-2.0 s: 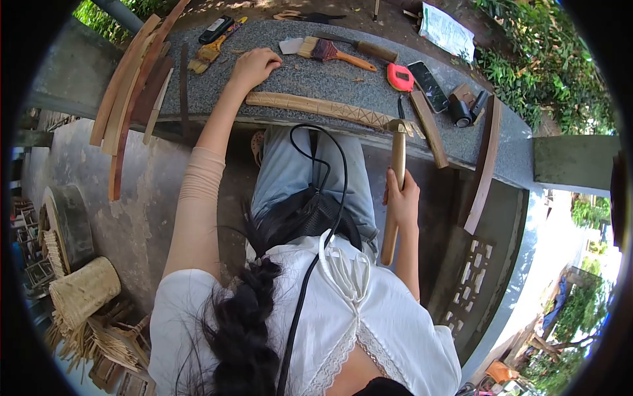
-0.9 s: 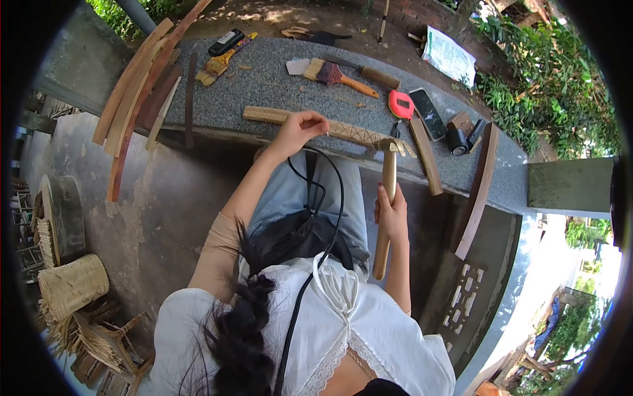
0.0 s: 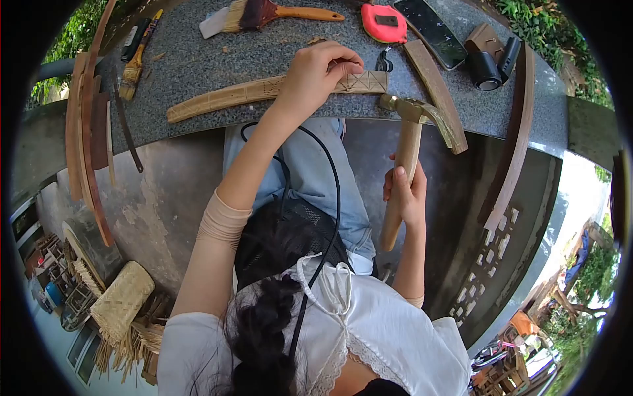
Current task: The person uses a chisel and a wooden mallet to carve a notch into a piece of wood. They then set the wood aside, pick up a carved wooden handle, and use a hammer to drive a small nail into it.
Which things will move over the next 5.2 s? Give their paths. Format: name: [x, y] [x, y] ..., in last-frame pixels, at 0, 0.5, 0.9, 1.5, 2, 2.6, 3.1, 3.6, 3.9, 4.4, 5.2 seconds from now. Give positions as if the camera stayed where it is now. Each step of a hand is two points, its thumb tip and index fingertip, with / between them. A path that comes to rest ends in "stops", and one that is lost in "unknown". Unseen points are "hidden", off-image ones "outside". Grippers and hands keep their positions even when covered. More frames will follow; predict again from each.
claw hammer with wooden handle: [408, 150] [406, 146] [407, 147] [408, 148] [414, 149] [417, 118] [424, 116] [410, 125] [409, 130] [406, 134] [409, 122]
right hand: [398, 165]/[392, 158] [396, 161]/[388, 157] [396, 161]/[388, 157] [396, 161]/[388, 157] [409, 160]/[401, 163] [405, 134]/[409, 147] [407, 139]/[413, 147] [401, 141]/[408, 149] [400, 143]/[402, 156] [397, 142]/[396, 157] [399, 134]/[405, 145]

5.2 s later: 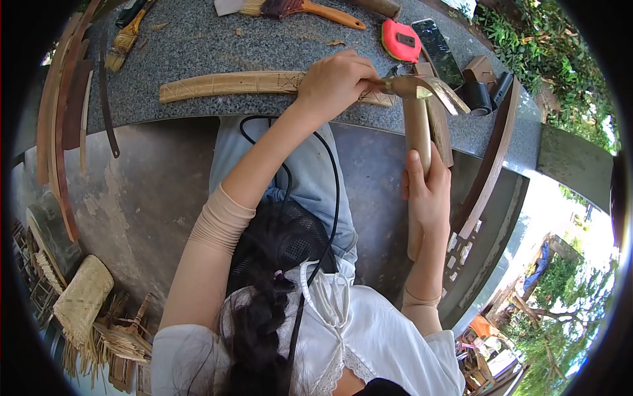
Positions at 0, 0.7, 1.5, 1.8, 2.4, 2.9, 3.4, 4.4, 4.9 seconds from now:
claw hammer with wooden handle: [418, 139] [432, 138] [428, 143] [408, 153] [408, 155] [434, 145] [414, 142] [434, 147] [425, 146]
right hand: [410, 149]/[409, 158] [414, 155]/[411, 162] [415, 155]/[409, 167] [401, 158]/[398, 172] [401, 157]/[395, 175] [425, 152]/[415, 164] [408, 152]/[409, 158] [421, 163]/[423, 164] [414, 154]/[413, 158]

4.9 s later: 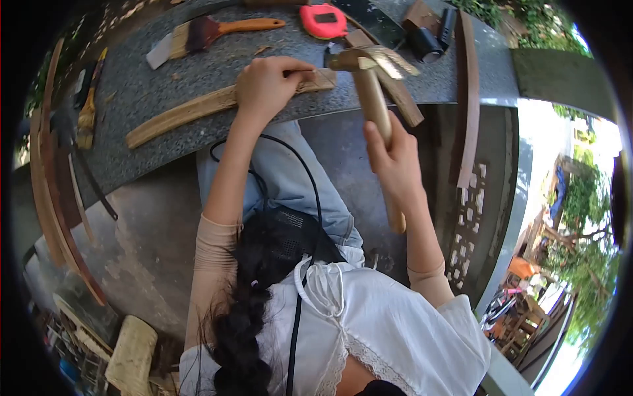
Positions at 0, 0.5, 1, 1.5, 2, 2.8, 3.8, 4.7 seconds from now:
claw hammer with wooden handle: [376, 112] [366, 125] [367, 127] [371, 121] [375, 104] [384, 106] [362, 129] [385, 95]
small metal nail: [315, 73] [310, 58] [315, 67] stops
right hand: [365, 125]/[370, 128] [357, 135]/[361, 147] [357, 134]/[358, 145] [365, 126]/[365, 141] [362, 119]/[366, 125] [363, 122]/[365, 127] [354, 136]/[358, 150] [371, 110]/[373, 122]

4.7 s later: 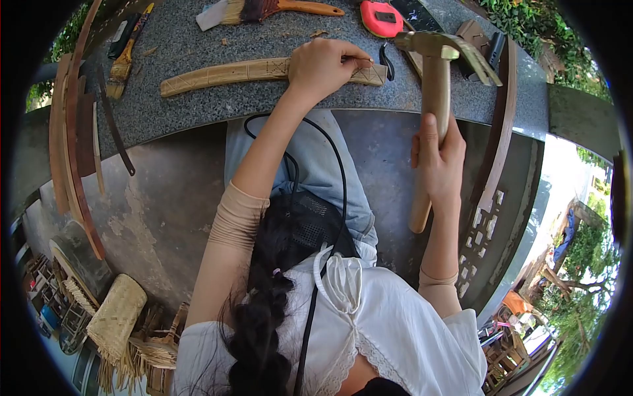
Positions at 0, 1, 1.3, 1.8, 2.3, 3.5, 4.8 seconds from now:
claw hammer with wooden handle: [435, 103] [427, 106] [442, 105] [410, 126] [404, 133] [415, 114] [422, 124]
right hand: [420, 114]/[417, 126] [409, 118]/[408, 126] [421, 117]/[417, 129] [402, 133]/[402, 144] [397, 139]/[395, 150] [413, 116]/[412, 127] [412, 130]/[409, 143]

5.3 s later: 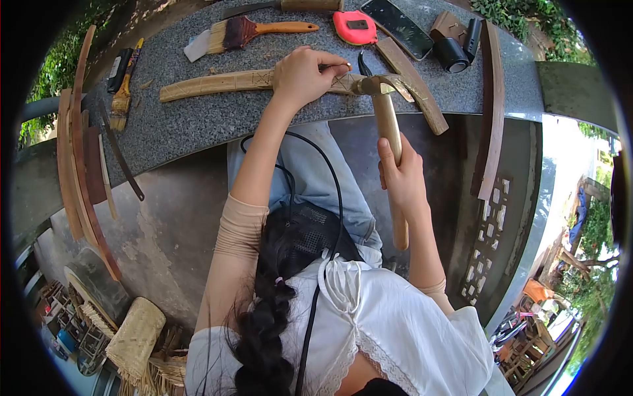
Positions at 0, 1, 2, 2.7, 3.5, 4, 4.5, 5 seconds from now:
claw hammer with wooden handle: [389, 134] [408, 113] [406, 107] [402, 108] [392, 122] [393, 135] stops
small metal nail: [349, 66] [351, 71] [349, 70] [350, 72] [349, 73] [347, 61] [338, 75] [345, 82]
left hand: [344, 68]/[341, 63] [345, 70]/[343, 66] [342, 72]/[344, 67] [344, 75]/[342, 70] [344, 76]/[345, 70] [346, 64]/[343, 59] [337, 74]/[337, 68] [340, 80]/[341, 77]
right hand: [380, 139]/[382, 150] [396, 121]/[398, 134] [391, 118]/[392, 125] [387, 119]/[389, 126] [384, 131]/[386, 142] [386, 141]/[386, 152] stops

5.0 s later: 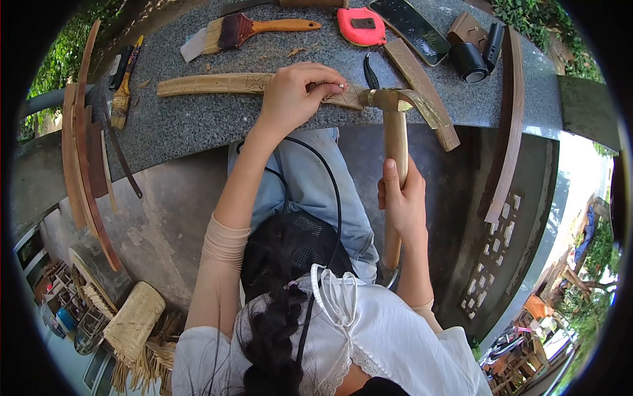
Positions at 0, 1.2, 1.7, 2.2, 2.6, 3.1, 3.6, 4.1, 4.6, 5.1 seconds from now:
claw hammer with wooden handle: [396, 149] [404, 143] [390, 145] [389, 152] [389, 152] [388, 152] [389, 151] [387, 144] [400, 148] [409, 152]

